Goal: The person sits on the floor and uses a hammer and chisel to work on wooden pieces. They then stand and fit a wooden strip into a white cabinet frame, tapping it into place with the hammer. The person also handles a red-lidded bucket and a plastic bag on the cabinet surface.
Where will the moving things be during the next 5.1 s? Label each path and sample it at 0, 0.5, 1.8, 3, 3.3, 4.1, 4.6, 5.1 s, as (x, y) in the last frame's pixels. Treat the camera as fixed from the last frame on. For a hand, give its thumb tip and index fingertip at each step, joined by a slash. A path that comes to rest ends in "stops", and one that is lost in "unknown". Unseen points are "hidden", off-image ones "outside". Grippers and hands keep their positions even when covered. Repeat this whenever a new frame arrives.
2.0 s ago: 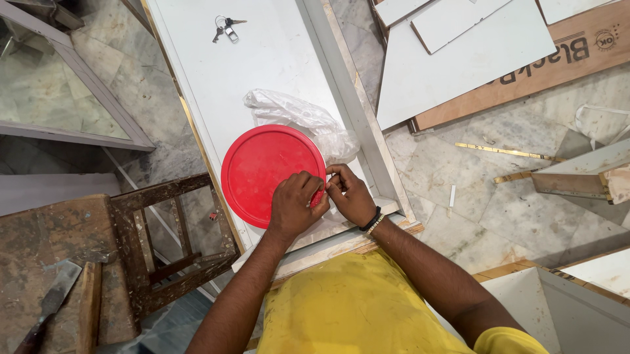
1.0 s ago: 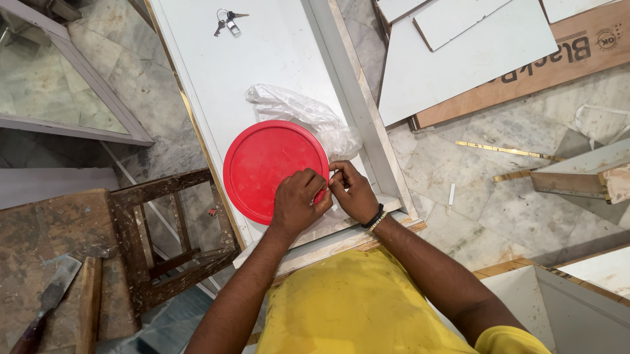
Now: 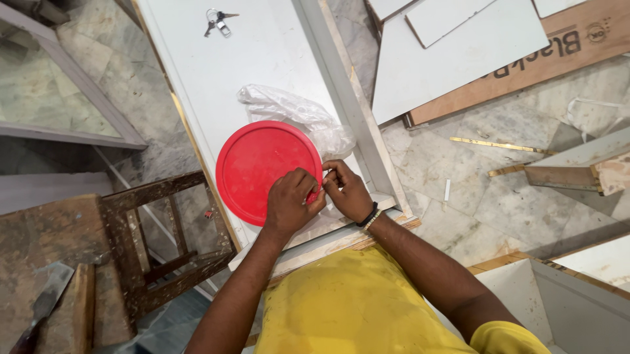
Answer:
left hand: (322, 192)/(314, 186) (321, 188)/(313, 187) (319, 186)/(310, 188) (309, 191)/(300, 201) (233, 193)/(223, 192) (323, 197)/(317, 187) stops

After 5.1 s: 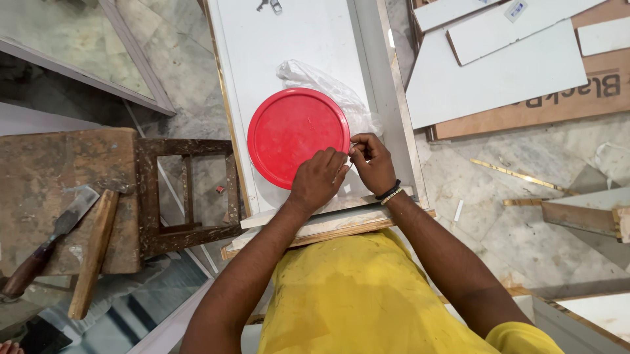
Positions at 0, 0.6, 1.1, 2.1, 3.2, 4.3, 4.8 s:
white bucket with red lid: (298, 140) (299, 140) (299, 139) (292, 144) (283, 148) (292, 139) (288, 140)
left hand: (347, 170)/(343, 158) (345, 170)/(339, 161) (345, 163)/(337, 163) (282, 156)/(282, 155) (304, 204)/(296, 163) (315, 202)/(312, 152) (313, 202)/(306, 151)
right hand: (351, 149)/(353, 141) (353, 150)/(354, 147) (353, 151)/(353, 147) (332, 171)/(336, 160) (326, 181)/(331, 167) (312, 176)/(316, 177) (333, 237)/(342, 252)

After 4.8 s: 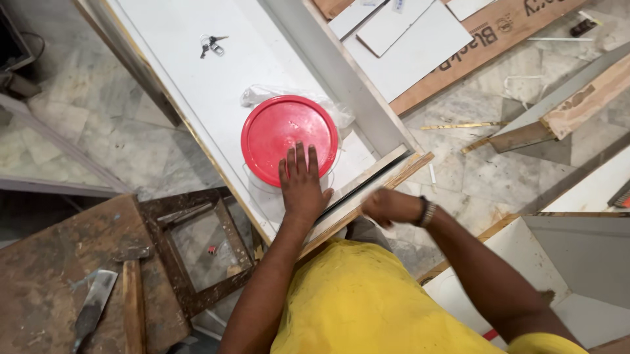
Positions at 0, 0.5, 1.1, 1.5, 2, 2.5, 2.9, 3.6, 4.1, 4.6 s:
left hand: (332, 191)/(310, 145) (331, 190)/(311, 146) (331, 191)/(311, 147) (331, 189)/(311, 146) (331, 189)/(311, 146) (331, 188)/(311, 146) (331, 188)/(311, 146) (331, 186)/(311, 146) (331, 185)/(313, 147) (335, 173)/(327, 171)
right hand: (364, 211)/(377, 221) (335, 161)/(336, 152) (333, 160)/(335, 151) (332, 160)/(334, 155) (333, 161)/(335, 154) (333, 162)/(333, 154) (332, 161)/(334, 157) (335, 173)/(339, 171) (396, 195)/(400, 197) (364, 170)/(365, 161)

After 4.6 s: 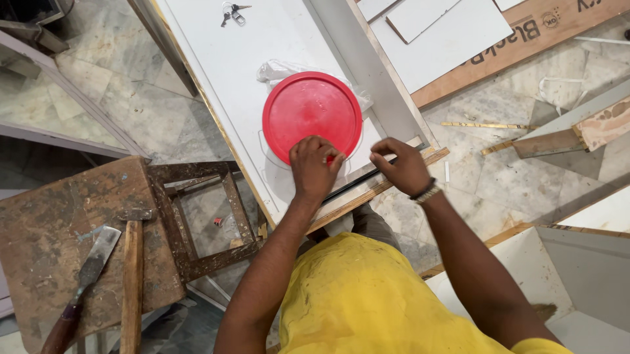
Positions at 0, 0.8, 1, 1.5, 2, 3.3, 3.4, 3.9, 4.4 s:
left hand: (343, 157)/(335, 154) (328, 110)/(312, 95) (322, 106)/(311, 97) (317, 103)/(311, 95) (322, 105)/(316, 104) (322, 113)/(320, 106) (319, 112)/(318, 105) (311, 101)/(310, 100) (310, 95)/(307, 93)
right hand: (373, 158)/(376, 148) (360, 123)/(365, 110) (332, 120)/(342, 97) (330, 123)/(339, 101) stops

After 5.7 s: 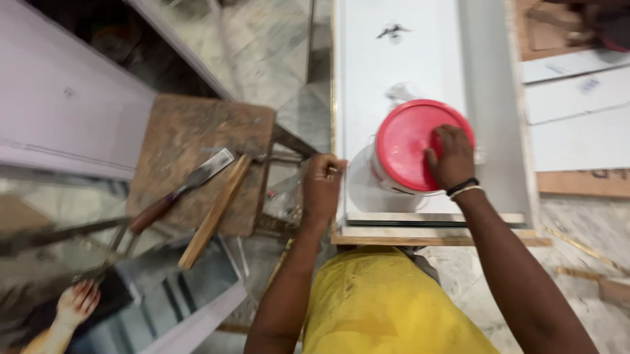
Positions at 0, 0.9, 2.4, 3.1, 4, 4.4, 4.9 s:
wooden-handled hammer: (218, 207) (222, 184) outside outside outside outside outside
chisel with dark red handle: (182, 190) (202, 186) outside outside outside outside outside
left hand: (344, 163)/(337, 165) (214, 215)/(185, 190) outside outside outside outside outside
right hand: (428, 149)/(436, 130) (429, 149)/(437, 133) outside outside outside outside outside

